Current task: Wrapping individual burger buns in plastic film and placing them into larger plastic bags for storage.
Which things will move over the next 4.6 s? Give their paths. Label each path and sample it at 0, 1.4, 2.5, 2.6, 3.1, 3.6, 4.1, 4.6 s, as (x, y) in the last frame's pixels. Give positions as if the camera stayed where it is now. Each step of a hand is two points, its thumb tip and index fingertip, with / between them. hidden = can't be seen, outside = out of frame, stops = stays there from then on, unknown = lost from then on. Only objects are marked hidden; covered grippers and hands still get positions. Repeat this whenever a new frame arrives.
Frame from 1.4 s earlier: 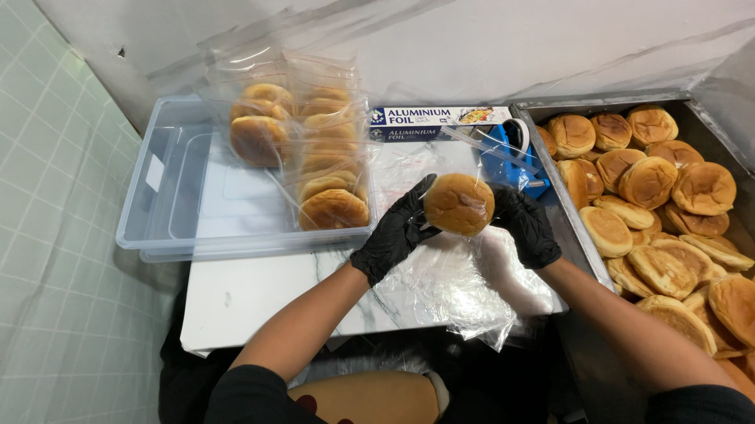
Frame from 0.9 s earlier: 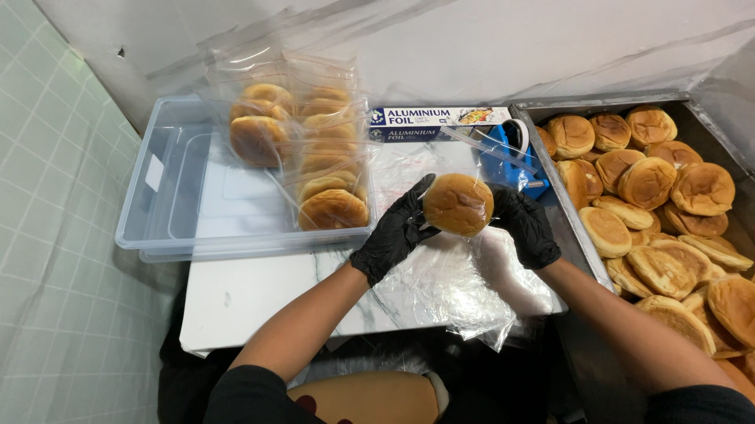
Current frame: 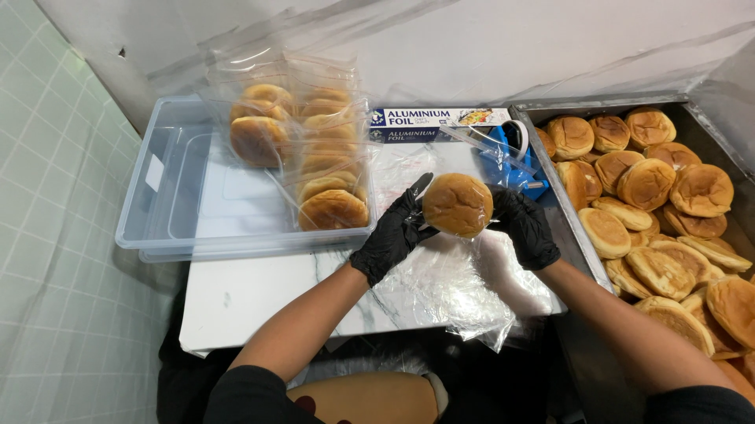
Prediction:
left hand: (411, 191)/(426, 179) (434, 206)/(428, 186) (436, 206)/(431, 184) (436, 206)/(431, 184) (440, 213)/(434, 190) (444, 215)/(437, 188) (444, 220)/(438, 190) (450, 223)/(444, 192)
right hand: (498, 187)/(489, 191) (488, 201)/(487, 200) (485, 202)/(487, 205) (487, 202)/(487, 205) (490, 198)/(488, 200) (485, 202)/(486, 200) (494, 198)/(490, 197) (484, 204)/(485, 200)

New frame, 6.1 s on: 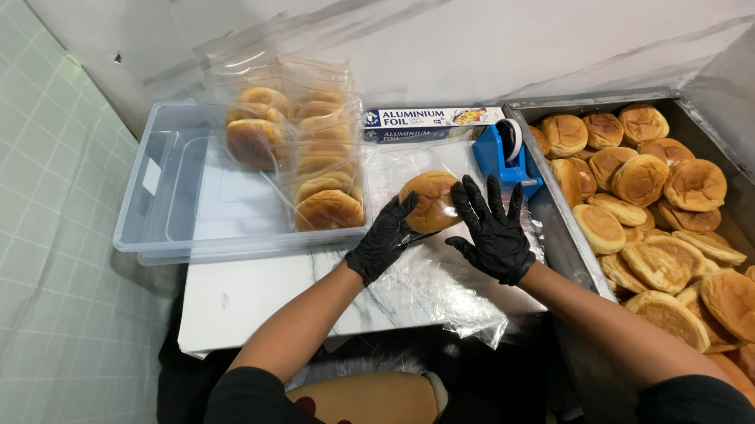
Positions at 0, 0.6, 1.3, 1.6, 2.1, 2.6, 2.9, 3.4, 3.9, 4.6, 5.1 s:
burger bun in clear plastic bag: (432, 201) (441, 207) (454, 222) (454, 223) (453, 222) (438, 200) (437, 198) (437, 200) (445, 207) (450, 210) (461, 208)
left hand: (428, 189)/(424, 181) (426, 192)/(429, 189) (452, 229)/(454, 209) (454, 231)/(458, 211) (447, 227)/(452, 206) (434, 198)/(432, 187) (433, 198)/(429, 188) (433, 198)/(429, 187) (439, 207)/(438, 193) (451, 225)/(445, 189) (437, 208)/(439, 205)
right hand: (448, 236)/(454, 188) (486, 197)/(488, 167) (495, 188)/(497, 187) (505, 182)/(504, 182) (512, 180)/(511, 180) (470, 211)/(468, 213) (472, 219)/(472, 217) (475, 205)/(472, 208) (473, 200)/(468, 200) (475, 195)/(465, 194) (449, 214)/(457, 202)

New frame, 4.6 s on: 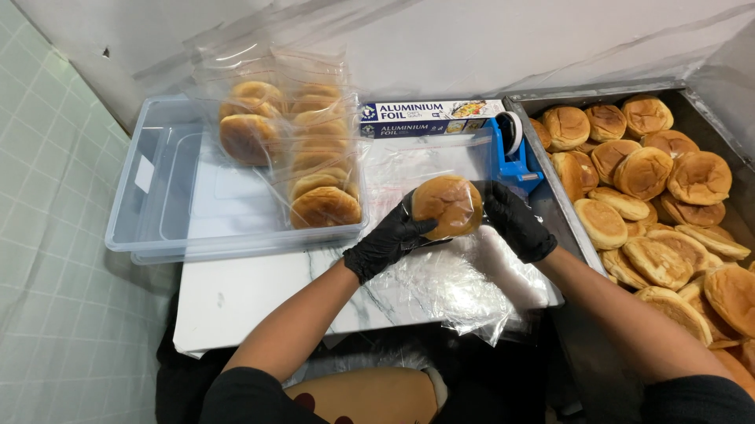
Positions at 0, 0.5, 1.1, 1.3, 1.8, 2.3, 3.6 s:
burger bun in clear plastic bag: (447, 206) (458, 204) (464, 196) (467, 194) (470, 190) (459, 207) (439, 195)
left hand: (448, 222)/(442, 184) (434, 204)/(436, 201) (418, 194)/(419, 215) (423, 195)/(421, 212) (422, 199)/(419, 218) (442, 207)/(440, 202) (435, 211)/(419, 172)
right hand: (473, 191)/(462, 189) (446, 210)/(454, 198) (454, 199)/(462, 189) (459, 195)/(466, 186) (460, 188)/(469, 178) (451, 210)/(454, 196) (476, 196)/(482, 176)

